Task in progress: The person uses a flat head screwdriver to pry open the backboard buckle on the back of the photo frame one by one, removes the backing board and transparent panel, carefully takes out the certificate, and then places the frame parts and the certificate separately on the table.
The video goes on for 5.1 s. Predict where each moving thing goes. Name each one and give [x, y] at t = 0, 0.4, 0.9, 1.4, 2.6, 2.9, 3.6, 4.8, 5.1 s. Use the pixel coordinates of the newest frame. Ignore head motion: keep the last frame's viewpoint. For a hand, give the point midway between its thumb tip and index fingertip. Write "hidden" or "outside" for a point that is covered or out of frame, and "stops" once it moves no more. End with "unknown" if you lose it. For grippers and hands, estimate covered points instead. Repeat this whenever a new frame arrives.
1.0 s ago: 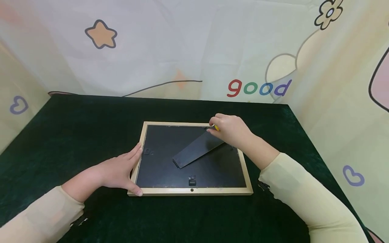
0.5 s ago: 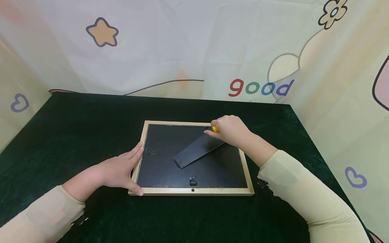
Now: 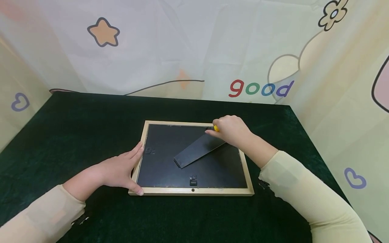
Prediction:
yellow-handled screwdriver: [216, 128] [215, 128] [212, 131] [234, 126] [234, 119] [222, 132] [218, 132] [209, 119] [209, 115]
right hand: [215, 132] [213, 134] [214, 134] [226, 116] [229, 119] [217, 132] [213, 132] [203, 123] [204, 112]

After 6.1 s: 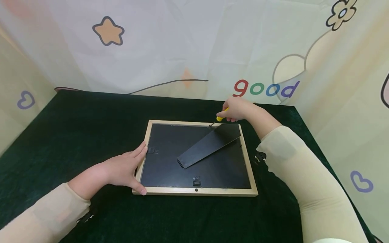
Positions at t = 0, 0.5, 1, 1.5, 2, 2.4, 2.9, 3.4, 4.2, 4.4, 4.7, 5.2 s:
yellow-handled screwdriver: [220, 118] [228, 128] [232, 136] [241, 148] [254, 165] [265, 176] [266, 187] [264, 193] stops
right hand: [222, 119] [233, 128] [236, 137] [243, 150] [253, 167] [262, 175] [263, 184] [262, 183] [241, 155] [241, 155] [241, 158] [243, 161]

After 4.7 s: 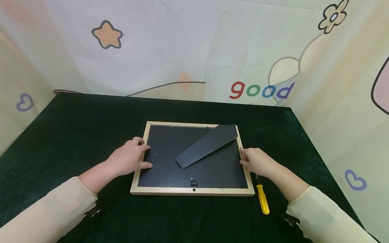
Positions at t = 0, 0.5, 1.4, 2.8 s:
left hand: [155, 155] [180, 158] [156, 143] [157, 141]
right hand: [238, 158] [240, 160] [206, 144] [223, 137]

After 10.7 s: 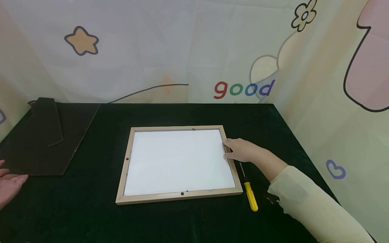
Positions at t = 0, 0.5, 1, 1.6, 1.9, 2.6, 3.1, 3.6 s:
right hand: [224, 148] [221, 152] [220, 159] [214, 159] [211, 160] [223, 139] [227, 143] [229, 145]

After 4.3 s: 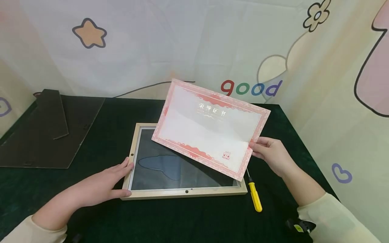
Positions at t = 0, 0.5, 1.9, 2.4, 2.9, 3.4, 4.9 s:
red-bordered paper certificate: [210, 128] [217, 135] [265, 130] [277, 131] [281, 134] [277, 131] [270, 135]
right hand: [246, 140] [248, 147] [282, 153] [289, 153] [292, 150] [287, 146] [245, 160]

